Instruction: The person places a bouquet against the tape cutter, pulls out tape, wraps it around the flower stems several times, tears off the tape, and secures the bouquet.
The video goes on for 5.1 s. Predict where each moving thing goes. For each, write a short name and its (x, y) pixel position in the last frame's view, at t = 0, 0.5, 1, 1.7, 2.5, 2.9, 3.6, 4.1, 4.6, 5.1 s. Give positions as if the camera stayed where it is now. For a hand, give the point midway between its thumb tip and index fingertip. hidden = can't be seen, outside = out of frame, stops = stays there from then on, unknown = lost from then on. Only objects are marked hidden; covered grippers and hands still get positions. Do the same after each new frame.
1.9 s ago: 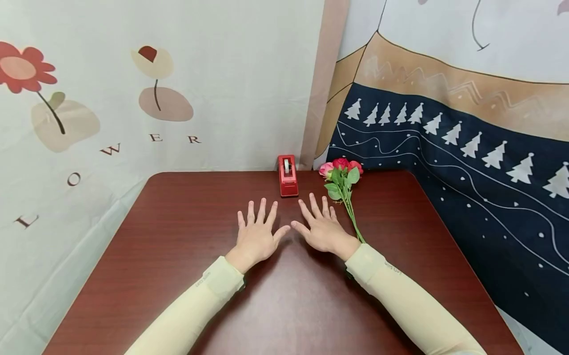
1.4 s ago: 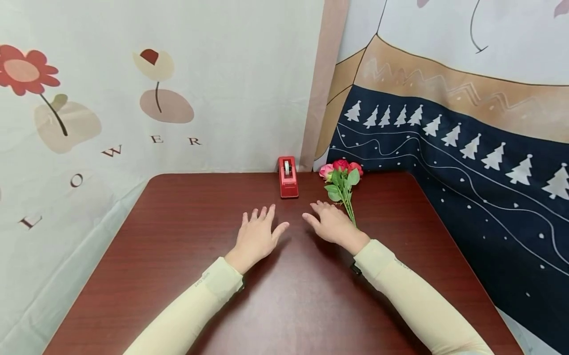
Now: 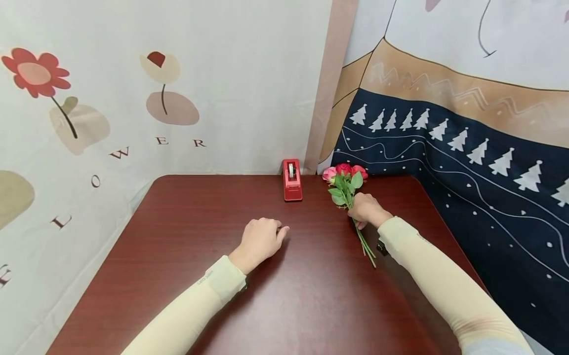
bouquet of red and pink roses: (346, 190) (346, 188) (339, 179) (263, 204) (254, 203) stops
left hand: (277, 230) (277, 231) (275, 222) (288, 234) (278, 205) (279, 200) (280, 190) stops
right hand: (345, 215) (344, 215) (342, 209) (288, 214) (285, 215) (285, 213) (289, 186) stops

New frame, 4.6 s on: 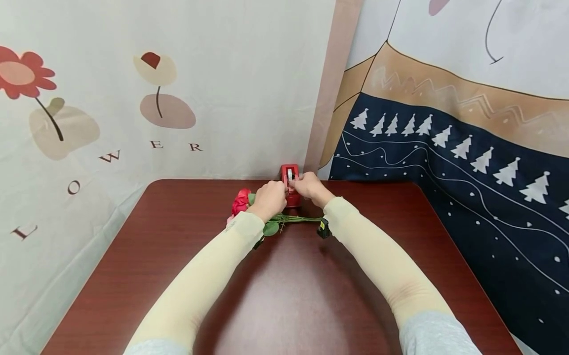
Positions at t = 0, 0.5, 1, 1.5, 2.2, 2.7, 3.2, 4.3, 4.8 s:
left hand: (277, 198) (277, 198) (279, 196) (280, 195) (278, 200) (280, 221) stops
right hand: (286, 187) (287, 192) (287, 204) (289, 215) (287, 224) stops

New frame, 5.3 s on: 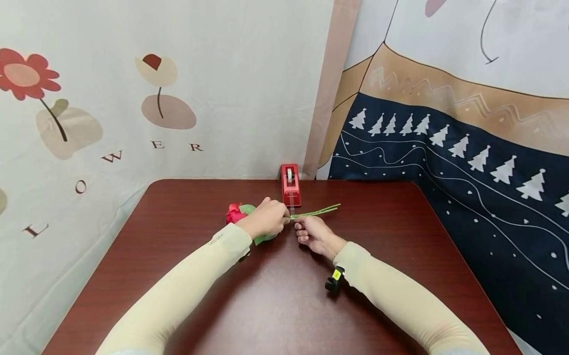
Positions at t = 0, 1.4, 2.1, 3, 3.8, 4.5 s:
bouquet of red and pink roses: (252, 217) (248, 208) stops

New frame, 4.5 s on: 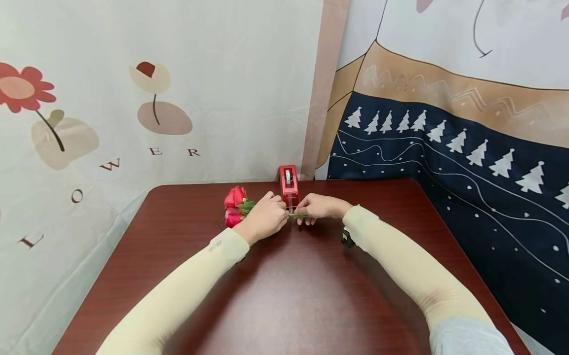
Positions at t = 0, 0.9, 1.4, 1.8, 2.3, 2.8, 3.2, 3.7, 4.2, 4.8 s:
right hand: (287, 217) (287, 214) (287, 213) (287, 210) stops

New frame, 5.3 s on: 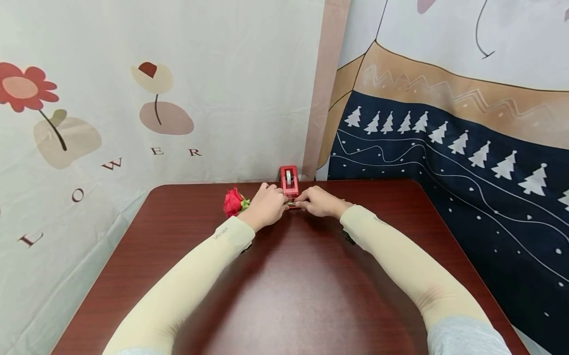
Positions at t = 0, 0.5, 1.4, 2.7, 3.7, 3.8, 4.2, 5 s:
left hand: (280, 206) (279, 209) (278, 210) (279, 224) (281, 219) stops
right hand: (288, 207) (288, 205) (287, 208) (290, 222) (287, 216) stops

